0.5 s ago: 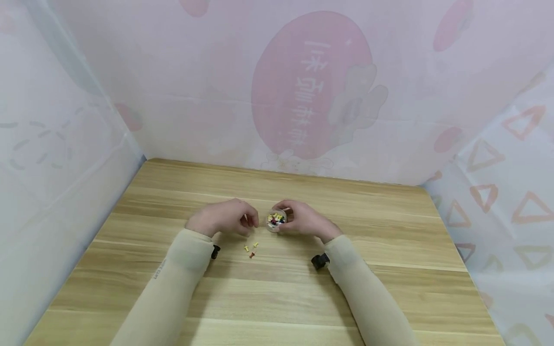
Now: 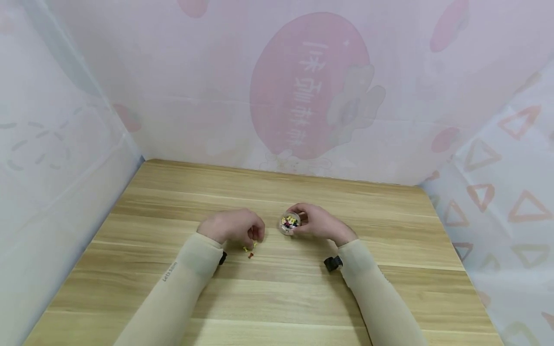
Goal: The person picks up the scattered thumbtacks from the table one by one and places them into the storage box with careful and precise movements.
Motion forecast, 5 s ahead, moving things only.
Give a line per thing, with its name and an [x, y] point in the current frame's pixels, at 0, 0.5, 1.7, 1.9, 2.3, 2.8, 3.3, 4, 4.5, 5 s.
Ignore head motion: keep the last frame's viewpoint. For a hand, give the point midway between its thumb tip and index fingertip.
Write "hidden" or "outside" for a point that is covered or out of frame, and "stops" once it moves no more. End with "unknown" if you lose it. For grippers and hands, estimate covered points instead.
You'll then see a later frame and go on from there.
left hand: [247, 244] [246, 243] [276, 219] [275, 222] [267, 227] [242, 246] [240, 242] [248, 239] [265, 228] [280, 224]

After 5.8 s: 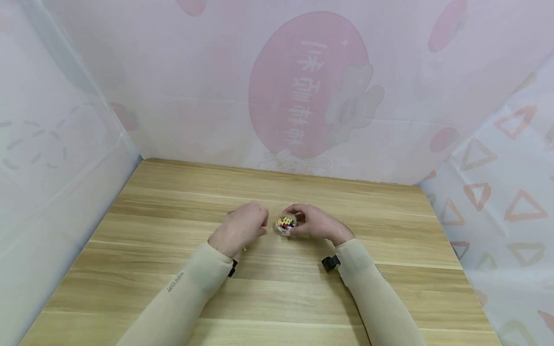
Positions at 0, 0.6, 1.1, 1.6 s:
left hand: [257, 231] [239, 236] [239, 236] [262, 223]

